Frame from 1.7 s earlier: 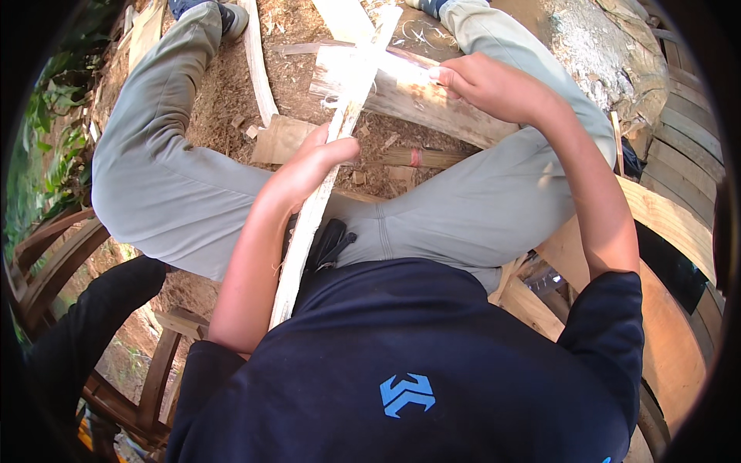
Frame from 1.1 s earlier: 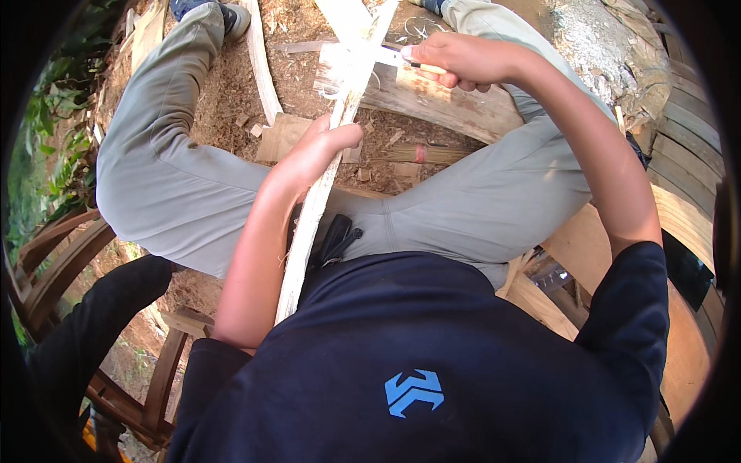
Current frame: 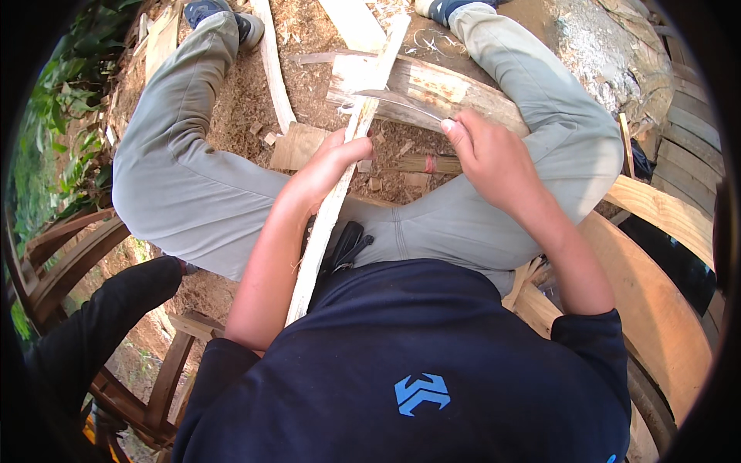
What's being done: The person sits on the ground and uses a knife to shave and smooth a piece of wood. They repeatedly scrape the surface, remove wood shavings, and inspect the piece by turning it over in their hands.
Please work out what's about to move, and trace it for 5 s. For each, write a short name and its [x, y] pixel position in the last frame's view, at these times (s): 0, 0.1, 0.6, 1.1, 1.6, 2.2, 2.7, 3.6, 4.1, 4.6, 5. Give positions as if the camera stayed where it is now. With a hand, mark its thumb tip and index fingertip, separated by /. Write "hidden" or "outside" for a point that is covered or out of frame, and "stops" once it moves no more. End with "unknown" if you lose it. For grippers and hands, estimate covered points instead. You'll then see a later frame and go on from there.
long pale wooden plank: [343, 174] [343, 175] [322, 167] [296, 167] [286, 173] [299, 172] [323, 169] [327, 177] [318, 177] [327, 171] [332, 172]
curved-blade knife: [431, 116] [428, 123] [391, 95] [348, 71] [334, 62] outside [409, 83] [407, 104] [414, 10] [407, 88] [437, 11]
left hand: [371, 150]/[374, 133] [371, 151]/[374, 133] [347, 127]/[358, 126] [317, 120]/[332, 116] [304, 119]/[320, 114] [315, 140]/[330, 120] [345, 147]/[354, 134] [348, 152]/[358, 141] [336, 154]/[349, 138] [355, 149]/[353, 138] [357, 156]/[357, 142]
right hand: [448, 123]/[463, 137] [444, 134]/[460, 146] [398, 112]/[420, 120] [355, 84]/[377, 91] [339, 72]/[362, 73] outside [422, 93]/[435, 92] [420, 112]/[432, 113] [419, 20]/[432, 32] [420, 98]/[439, 104] [446, 22]/[463, 36]

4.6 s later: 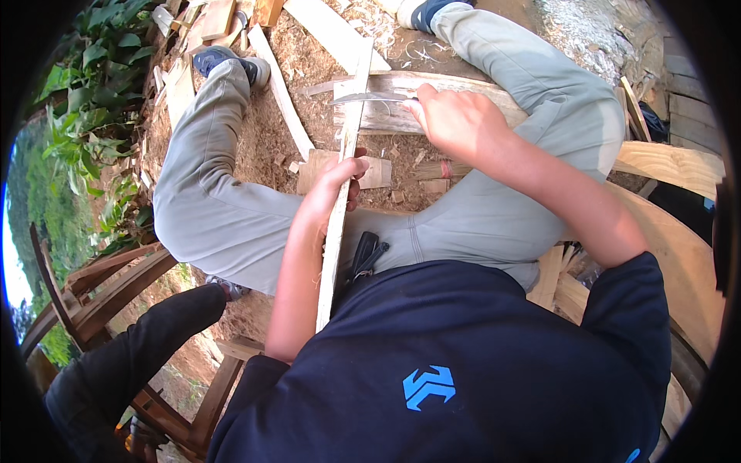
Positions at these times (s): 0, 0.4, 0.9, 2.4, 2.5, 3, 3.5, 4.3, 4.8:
curved-blade knife: [399, 100] [413, 21] [401, 75] [391, 36] [394, 75] [390, 45] [389, 26] [430, 14] [404, 118]
left hand: [363, 163]/[364, 155] [365, 169]/[368, 158] [358, 159]/[364, 149] [350, 167]/[359, 150] [356, 167]/[364, 152] [346, 161]/[360, 150] [356, 167]/[362, 155] [380, 173]/[377, 160] [358, 166]/[364, 160]
right hand: [412, 106]/[434, 108] [422, 30]/[444, 39] [410, 77]/[432, 80] [399, 41]/[419, 52] [405, 78]/[425, 86] [395, 48]/[412, 52] [397, 28]/[415, 37] [435, 19]/[455, 33] [418, 117]/[435, 122]

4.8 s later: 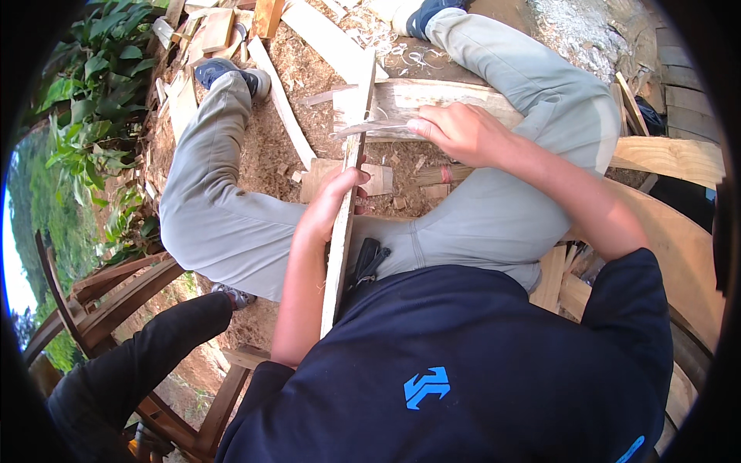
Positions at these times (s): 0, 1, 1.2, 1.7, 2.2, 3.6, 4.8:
long pale wooden plank: [347, 194] [328, 199] [332, 197] [343, 201] [344, 197] [329, 264] [335, 261]
curved-blade knife: [402, 125] [380, 81] [385, 108] [386, 24] [407, 61] [411, 122] [414, 81]
left hand: [358, 174]/[364, 167] [336, 169]/[344, 162] [339, 170]/[347, 163] [352, 180]/[358, 168] [358, 172]/[361, 160] [345, 246]/[348, 230] [343, 244]/[353, 234]
right hand: [415, 123]/[432, 128] [390, 79]/[400, 104] [393, 112]/[410, 112] [399, 36]/[405, 44] [407, 71]/[429, 78] [415, 120]/[437, 128] [424, 99]/[440, 97]

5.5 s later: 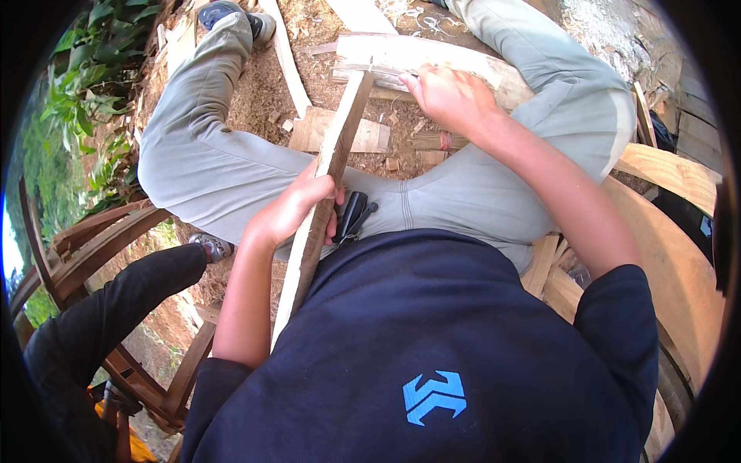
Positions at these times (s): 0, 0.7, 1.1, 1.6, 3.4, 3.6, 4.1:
curved-blade knife: [398, 73] [384, 84] [370, 102] [373, 90] [405, 36] [393, 70] [426, 42]
right hand: [403, 76]/[427, 80] [399, 83]/[413, 88] [380, 105]/[400, 104] [383, 94]/[397, 94] [404, 50]/[423, 54] [407, 77]/[430, 93] [432, 55]/[443, 61]

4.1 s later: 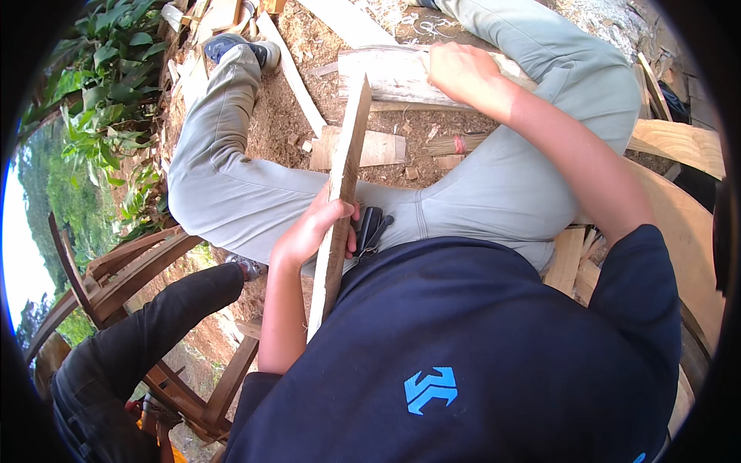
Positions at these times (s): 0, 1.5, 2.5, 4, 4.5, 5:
long pale wooden plank: [338, 213] [340, 219] [323, 214] [319, 215] [315, 215] [312, 212]
curved-blade knife: [421, 49] [394, 147] [348, 117] [368, 123] [342, 71] [354, 101]
left hand: [350, 208]/[352, 192] [361, 206]/[360, 202] [329, 187]/[344, 201] [327, 195]/[333, 194] [319, 188]/[336, 201] [319, 198]/[330, 204]
right hand: [430, 61]/[442, 65] [412, 151]/[442, 166] [360, 127]/[382, 121] [380, 128]/[414, 138] [353, 90]/[374, 87] [365, 102]/[393, 100]

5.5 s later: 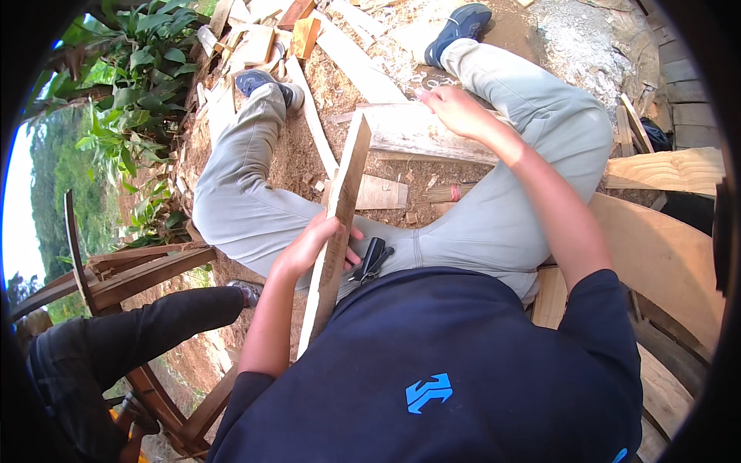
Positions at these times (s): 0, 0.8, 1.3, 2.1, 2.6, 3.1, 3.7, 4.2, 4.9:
long pale wooden plank: [336, 231] [357, 215] [368, 223] [372, 220] [366, 223] [364, 229] [361, 225] [361, 224] [361, 216]
curved-blade knife: [419, 95] [439, 81] [441, 93] [440, 78] [460, 77] [432, 157] [405, 134] [416, 135] [414, 93]
left hand: [340, 227]/[351, 220] [371, 213]/[364, 192] [384, 211]/[372, 186] [384, 180]/[386, 163] [402, 185]/[370, 173] [397, 179]/[359, 169] [389, 182]/[354, 171] [390, 182]/[358, 169] [391, 179]/[368, 167]
right hand: [419, 96]/[435, 108] [420, 97]/[436, 100] [411, 106]/[418, 109] [423, 93]/[428, 82] [445, 91]/[453, 99] [440, 162]/[457, 162] [412, 146]/[430, 148] [425, 142]/[443, 149] [412, 99]/[434, 106]

